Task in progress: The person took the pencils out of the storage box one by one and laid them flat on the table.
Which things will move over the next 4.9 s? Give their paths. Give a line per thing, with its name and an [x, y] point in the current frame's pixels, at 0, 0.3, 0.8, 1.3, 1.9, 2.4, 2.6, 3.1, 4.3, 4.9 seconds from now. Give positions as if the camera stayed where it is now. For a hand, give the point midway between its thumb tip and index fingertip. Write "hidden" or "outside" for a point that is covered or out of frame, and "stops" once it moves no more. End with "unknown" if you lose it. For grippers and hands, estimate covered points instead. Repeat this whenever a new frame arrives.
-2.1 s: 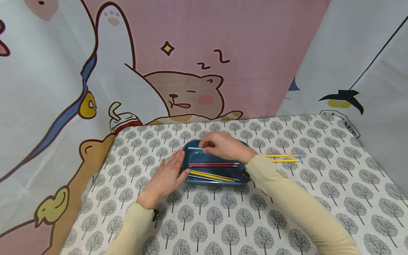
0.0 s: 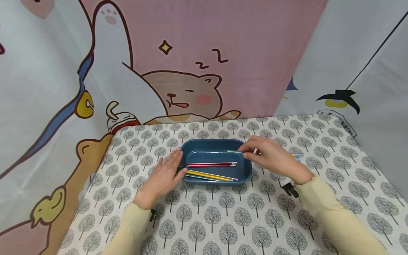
teal striped pencil: [251, 154] [258, 156] [267, 159] [272, 161] [275, 162] [277, 163] [277, 164] [276, 165] stops
right hand: [246, 154] [254, 156] [263, 159] [268, 162] [274, 164] [275, 165] [274, 166] [271, 167] [270, 169] [268, 169]

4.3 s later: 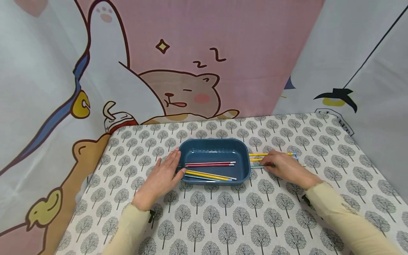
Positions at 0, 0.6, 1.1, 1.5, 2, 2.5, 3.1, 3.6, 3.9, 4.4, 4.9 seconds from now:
right hand: [268, 168] [266, 169] [266, 169] [269, 167] [262, 157] [236, 155] [213, 156] [205, 160] [205, 161] [206, 165] [207, 166]

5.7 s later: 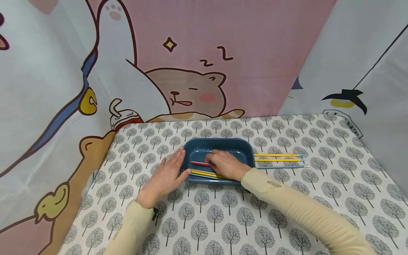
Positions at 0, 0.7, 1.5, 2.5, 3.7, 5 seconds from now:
red striped pencil: [215, 164] [217, 163] [218, 158] [227, 151] [253, 155] [277, 160]
right hand: [213, 166] [214, 162] [216, 158] [228, 153] [254, 156] [279, 163]

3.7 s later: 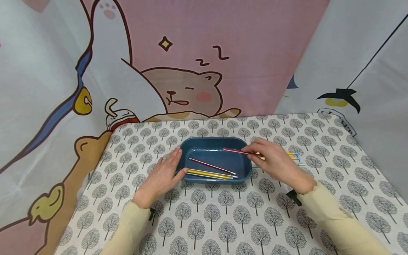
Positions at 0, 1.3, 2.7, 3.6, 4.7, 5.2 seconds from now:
red striped pencil: [249, 154] [273, 159] [279, 169] [279, 172] stops
right hand: [250, 155] [275, 161] [281, 171] [277, 173] stops

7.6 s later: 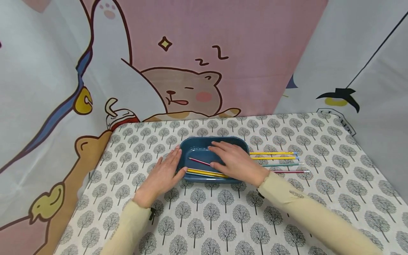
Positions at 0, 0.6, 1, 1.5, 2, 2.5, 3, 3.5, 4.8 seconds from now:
sharpened red striped pencil: [212, 166] [212, 166] [212, 166] [212, 165] [212, 166] [213, 165] [213, 164] [212, 157] [221, 148]
right hand: [214, 157] [208, 158] [206, 162] [206, 163] [206, 165] [208, 164] [209, 161] [209, 156] [221, 147]

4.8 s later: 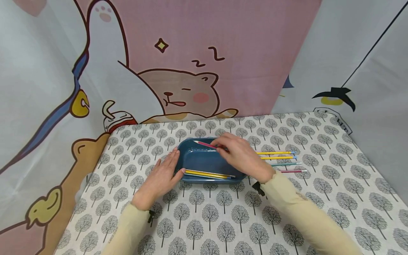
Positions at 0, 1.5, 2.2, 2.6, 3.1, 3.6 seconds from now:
sharpened red striped pencil: [218, 149] [251, 149] [262, 150] [265, 154] [267, 160] [269, 166]
right hand: [218, 148] [253, 149] [265, 150] [267, 154] [268, 160] [270, 166]

